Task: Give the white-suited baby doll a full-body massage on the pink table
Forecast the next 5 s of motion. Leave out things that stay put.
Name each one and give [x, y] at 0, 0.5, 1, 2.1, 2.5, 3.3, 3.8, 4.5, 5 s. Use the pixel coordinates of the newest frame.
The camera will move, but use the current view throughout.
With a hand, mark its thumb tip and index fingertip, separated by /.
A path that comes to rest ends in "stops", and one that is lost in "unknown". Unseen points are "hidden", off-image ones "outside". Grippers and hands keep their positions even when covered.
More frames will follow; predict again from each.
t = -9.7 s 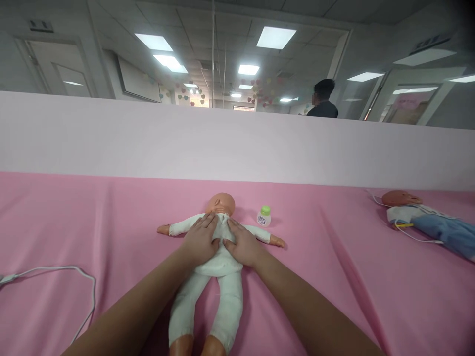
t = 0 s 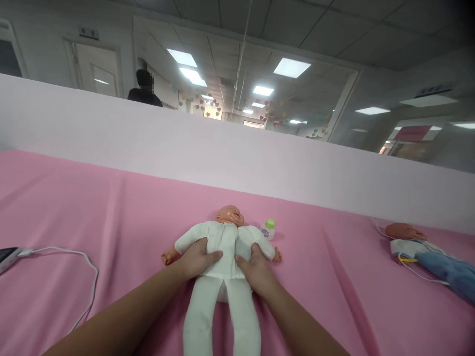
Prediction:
left hand: [223, 252]/[220, 251] [213, 233]/[201, 248] [227, 200]/[224, 200] [229, 208]/[227, 206] [226, 210]/[226, 205] [226, 211]/[226, 206] [226, 210]/[226, 206] [226, 209]/[226, 207] [230, 210]/[226, 206]
right hand: [236, 256]/[242, 250] [248, 247]/[251, 253] unknown

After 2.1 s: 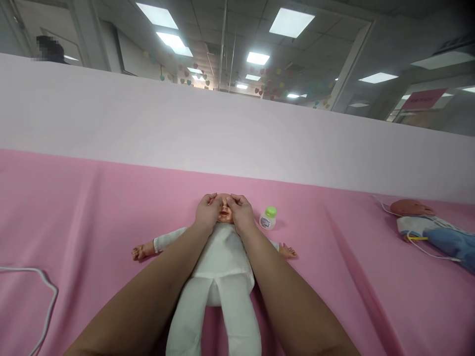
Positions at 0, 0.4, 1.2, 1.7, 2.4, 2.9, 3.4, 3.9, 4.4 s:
left hand: [221, 199]/[218, 195] [218, 201]/[218, 195] [218, 201]/[217, 195] [218, 201]/[218, 196] [218, 200]/[218, 196] [223, 201]/[218, 196] [222, 201]/[219, 196] [222, 198]/[219, 193] [227, 212]/[218, 193]
right hand: [228, 198]/[230, 196] [231, 200]/[232, 195] [230, 203]/[231, 196] [232, 200]/[231, 197] [232, 201]/[231, 197] [227, 202]/[231, 197] [228, 204]/[232, 196] [231, 200]/[231, 194] [224, 214]/[237, 191]

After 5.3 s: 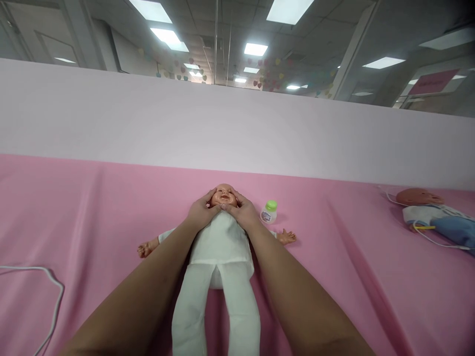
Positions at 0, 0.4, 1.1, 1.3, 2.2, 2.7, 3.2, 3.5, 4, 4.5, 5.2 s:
left hand: [223, 205]/[215, 189] [218, 199]/[215, 189] [221, 202]/[215, 189] [215, 197]/[215, 190] [220, 199]/[216, 189] [218, 199]/[215, 190] [221, 203]/[215, 190] [214, 196]/[215, 190] [220, 203]/[214, 189] [212, 195]/[214, 191] [212, 189]/[213, 188]

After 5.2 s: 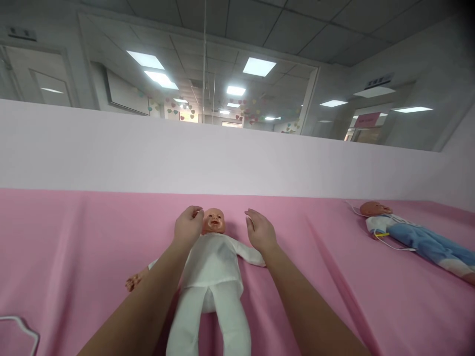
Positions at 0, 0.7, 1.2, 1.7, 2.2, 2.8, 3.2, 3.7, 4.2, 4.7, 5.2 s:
left hand: [203, 214]/[204, 213] [256, 223]/[261, 230] [204, 228]/[214, 233] [188, 237]/[199, 234] [177, 233]/[199, 231] [164, 225]/[192, 224] [166, 223]/[194, 225] [195, 231]/[213, 229] [200, 275]/[204, 252] [201, 276]/[205, 255] [200, 282]/[205, 259]
right hand: [248, 218]/[244, 212] [255, 227]/[250, 220] [241, 231]/[237, 221] [187, 294]/[185, 256] [172, 313]/[175, 260] [168, 305]/[171, 268] [176, 303]/[186, 248] [183, 294]/[191, 240] [212, 355]/[196, 301] [210, 294]/[207, 256] [227, 257]/[226, 242]

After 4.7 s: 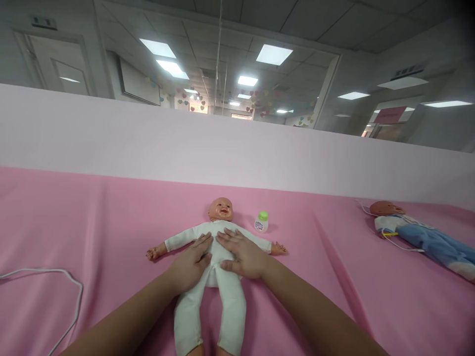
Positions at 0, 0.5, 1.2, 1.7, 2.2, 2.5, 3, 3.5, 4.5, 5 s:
left hand: [210, 254]/[214, 237] [210, 258]/[213, 240] [227, 244]/[227, 229] [212, 232]/[209, 222] [212, 235]/[212, 224] [212, 236]/[212, 224] [220, 286]/[239, 265] [219, 236]/[219, 223] [214, 234]/[213, 223] [209, 233]/[207, 225]
right hand: [218, 268]/[215, 237] [234, 240]/[232, 227] [233, 242]/[233, 228] [234, 247]/[233, 231] [217, 266]/[212, 237] [228, 245]/[230, 226] [229, 249]/[232, 227] [229, 249]/[231, 228] [222, 251]/[222, 229] [237, 236]/[238, 227]

